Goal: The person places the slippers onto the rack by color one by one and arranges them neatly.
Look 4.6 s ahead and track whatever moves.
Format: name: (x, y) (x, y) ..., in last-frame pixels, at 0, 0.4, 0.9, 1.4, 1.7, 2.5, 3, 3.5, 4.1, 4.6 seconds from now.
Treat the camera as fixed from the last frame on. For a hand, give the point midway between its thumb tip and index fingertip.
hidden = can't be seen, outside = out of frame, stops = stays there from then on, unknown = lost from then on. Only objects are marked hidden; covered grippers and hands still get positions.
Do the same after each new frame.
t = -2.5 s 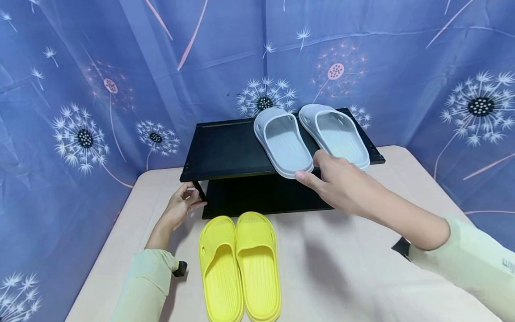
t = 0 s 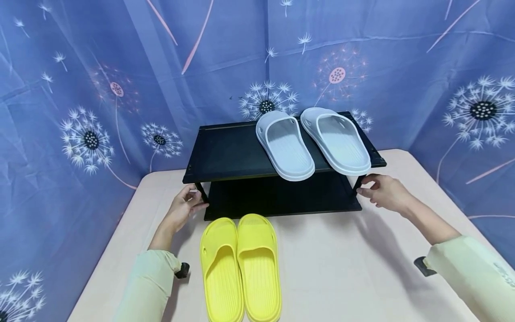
left hand: (203, 193) (203, 193) (204, 193) (204, 191) (201, 192) (199, 201) (205, 211) (223, 225) (249, 248) (263, 264)
right hand: (361, 186) (366, 182) (363, 176) stops

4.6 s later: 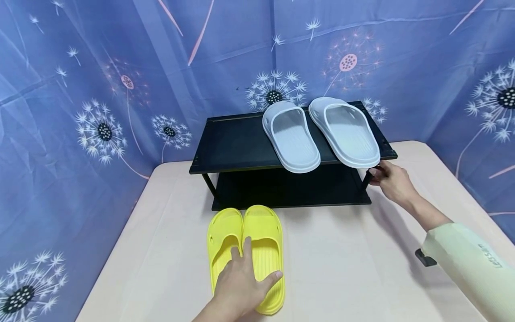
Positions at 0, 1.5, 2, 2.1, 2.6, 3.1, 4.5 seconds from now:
yellow slipper: (263, 258) (267, 256) (271, 255) (272, 255) (275, 254) (278, 254) (294, 219)
left hand: (266, 255) (282, 273) (282, 278) (280, 280) (273, 276) (275, 283) (286, 242)

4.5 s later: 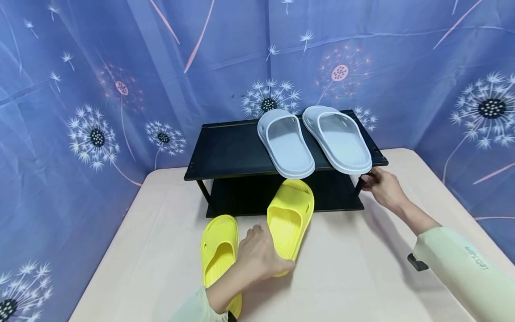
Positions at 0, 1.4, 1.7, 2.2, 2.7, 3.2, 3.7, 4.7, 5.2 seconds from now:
yellow slipper: (289, 224) (295, 193) (296, 187) (295, 184) stops
left hand: (282, 247) (291, 208) (292, 200) (290, 193) (291, 190) (293, 190) (293, 192) (291, 187) (289, 197)

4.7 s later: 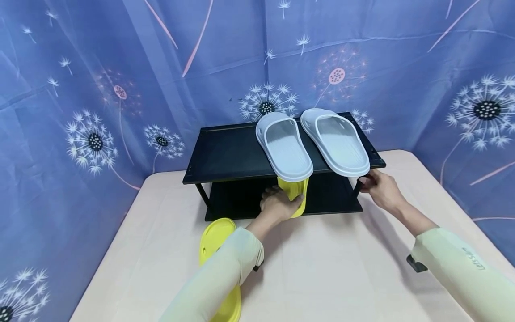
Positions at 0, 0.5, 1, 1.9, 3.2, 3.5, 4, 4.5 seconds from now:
left hand: (289, 189) (288, 199) (284, 215) (268, 240) (245, 273) (241, 278) (233, 286) (227, 293)

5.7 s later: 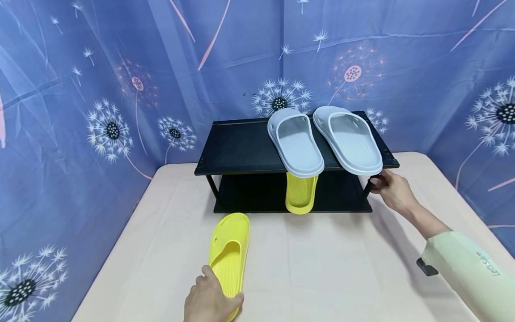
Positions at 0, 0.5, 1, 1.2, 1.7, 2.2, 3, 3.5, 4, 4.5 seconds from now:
yellow slipper: (229, 264) (235, 257) (240, 242) (240, 231) (246, 215) (253, 202) (255, 189) (258, 185) (261, 183) (261, 181)
left hand: (228, 287) (232, 279) (237, 261) (238, 251) (243, 232) (250, 215) (253, 201) (257, 196) (260, 191) (260, 188)

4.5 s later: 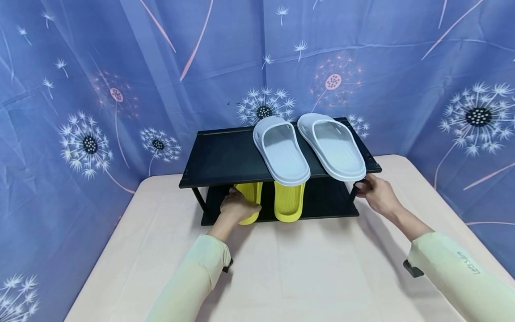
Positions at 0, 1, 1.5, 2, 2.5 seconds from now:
left hand: (248, 196) (251, 197) (251, 197) (248, 193) (235, 205)

